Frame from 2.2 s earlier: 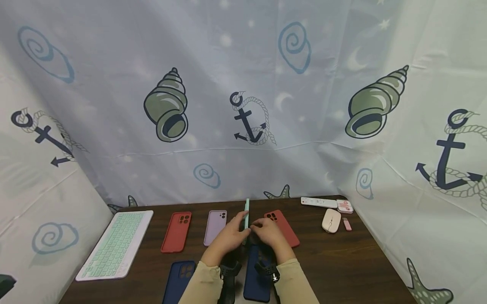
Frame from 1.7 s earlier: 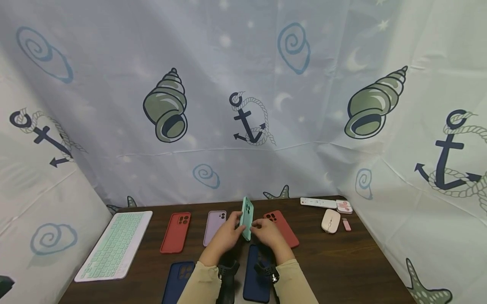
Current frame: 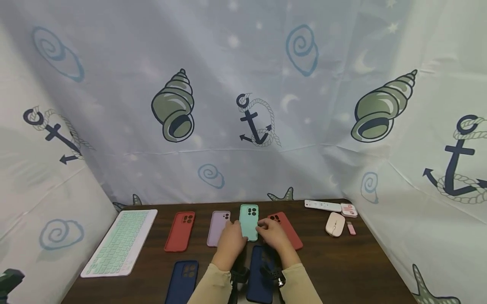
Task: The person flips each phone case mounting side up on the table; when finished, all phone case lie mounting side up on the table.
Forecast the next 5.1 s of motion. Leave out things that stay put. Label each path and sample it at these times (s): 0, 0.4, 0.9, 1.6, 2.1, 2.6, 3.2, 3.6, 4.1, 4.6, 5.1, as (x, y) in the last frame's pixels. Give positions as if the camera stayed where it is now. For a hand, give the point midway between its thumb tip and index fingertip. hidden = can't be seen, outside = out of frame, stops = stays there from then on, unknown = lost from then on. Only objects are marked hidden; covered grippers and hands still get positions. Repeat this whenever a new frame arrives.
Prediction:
left hand: (237, 231) (254, 228) (273, 238) (279, 248) (280, 247) (281, 247) (281, 245) (283, 239) (284, 233) (279, 233) (276, 232)
right hand: (251, 224) (262, 222) (285, 228) (290, 233) (289, 234) (290, 234) (290, 231) (289, 230) (286, 232) (283, 235) (284, 236)

